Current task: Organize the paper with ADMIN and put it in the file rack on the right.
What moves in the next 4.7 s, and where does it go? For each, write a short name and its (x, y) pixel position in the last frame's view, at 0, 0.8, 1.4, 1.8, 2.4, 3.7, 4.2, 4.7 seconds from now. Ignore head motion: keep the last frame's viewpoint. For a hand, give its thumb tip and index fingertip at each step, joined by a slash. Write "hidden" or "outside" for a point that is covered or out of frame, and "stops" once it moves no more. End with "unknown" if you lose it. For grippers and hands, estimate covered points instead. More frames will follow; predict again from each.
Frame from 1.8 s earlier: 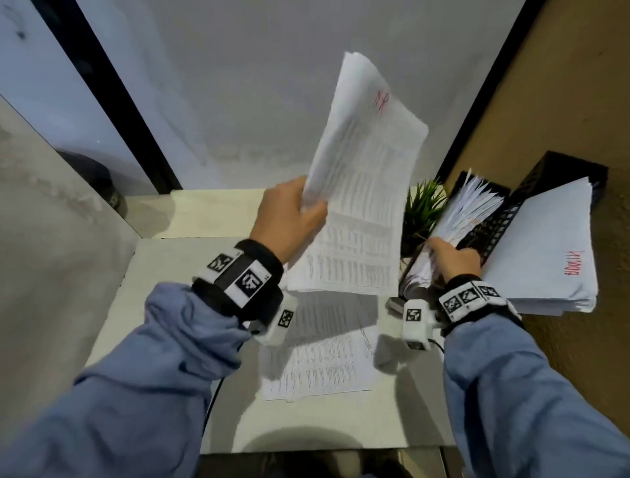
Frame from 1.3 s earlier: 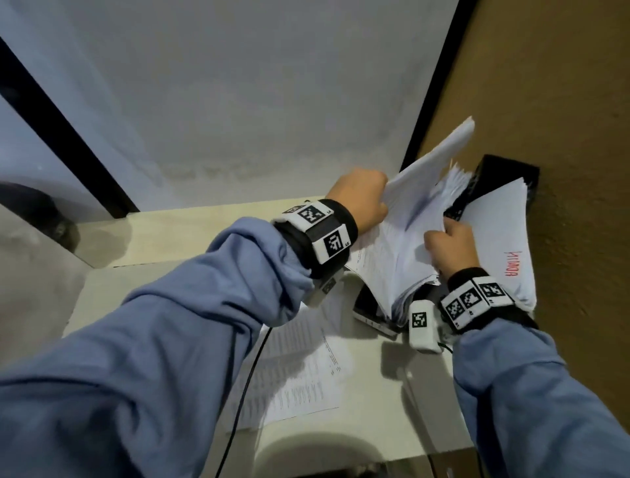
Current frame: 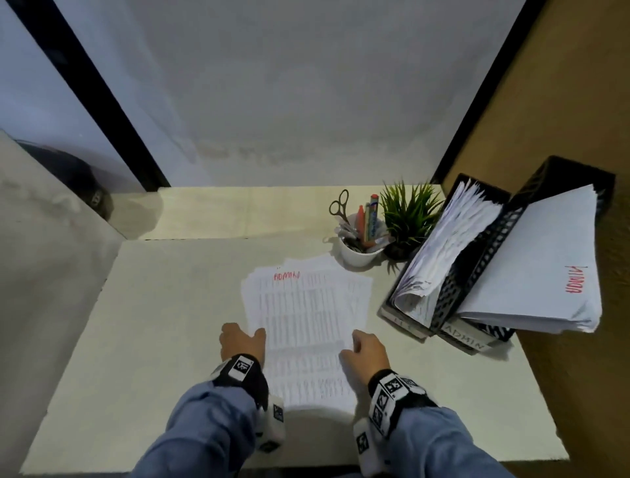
printed sheets marked ADMIN: (305, 340) (304, 372) (308, 355) (316, 346) (303, 346) (332, 282) (587, 178) outside
left hand: (261, 331)/(236, 329) (234, 348)/(247, 336) (261, 330)/(263, 325) (259, 336)/(261, 334) (242, 328)/(248, 318) (289, 292)/(287, 308) (500, 236)/(501, 216) (520, 289)/(544, 244)
right hand: (348, 352)/(356, 352) (356, 350)/(344, 343) (355, 362)/(347, 351) (360, 321)/(368, 305) (375, 337)/(376, 326) (373, 293)/(371, 281) (541, 294)/(571, 298) (573, 276)/(568, 265)

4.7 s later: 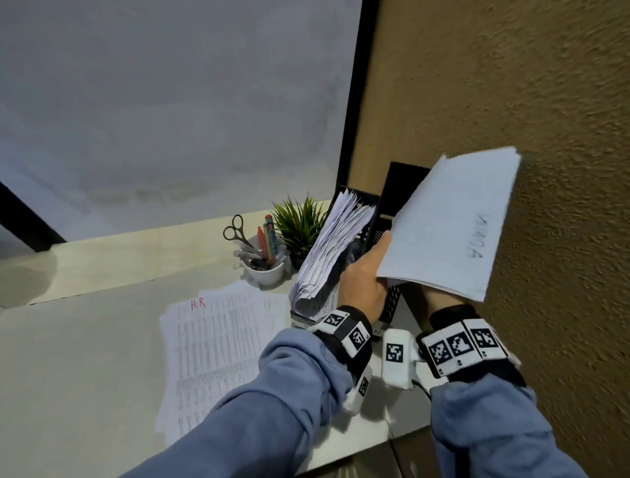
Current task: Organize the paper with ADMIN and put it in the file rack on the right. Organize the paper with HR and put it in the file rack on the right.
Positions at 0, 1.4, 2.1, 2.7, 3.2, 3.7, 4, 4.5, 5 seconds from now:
printed sheets marked ADMIN: (451, 225) (402, 247) stops
printed sheets marked HR: (219, 355) (199, 362) (179, 389) (187, 400) (170, 411) (173, 410) (176, 398) (142, 388) (85, 343)
left hand: (378, 272)/(385, 231) (191, 371)/(171, 379) (181, 374)/(171, 383) (177, 402)/(187, 383) (172, 403)/(190, 387) (165, 368)/(164, 384) (172, 374)/(177, 375) (136, 330)/(171, 333) (143, 334)/(127, 318)
right hand: (415, 253)/(412, 245) (268, 371)/(274, 358) (276, 369)/(267, 360) (274, 373)/(274, 346) (259, 366)/(261, 337) (260, 371)/(255, 368) (260, 371)/(262, 358) (251, 354)/(255, 331) (233, 307)/(233, 297)

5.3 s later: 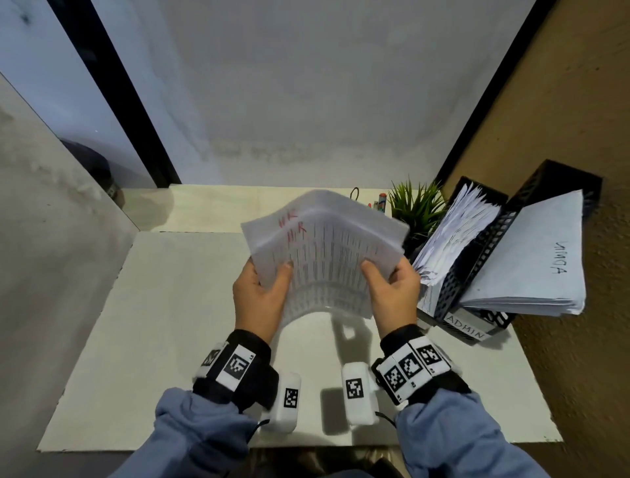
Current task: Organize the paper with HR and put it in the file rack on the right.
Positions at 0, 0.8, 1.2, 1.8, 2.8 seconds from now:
printed sheets marked HR: (325, 256) (370, 200) (436, 199) (450, 189) (473, 214)
left hand: (287, 264)/(283, 254) (334, 201)/(336, 204) (413, 181)/(418, 173) (429, 168)/(434, 162) (458, 225)/(444, 232)
right hand: (364, 261)/(372, 252) (420, 244)/(455, 263) (455, 258)/(455, 268) (445, 258)/(448, 260) (454, 240)/(463, 243)

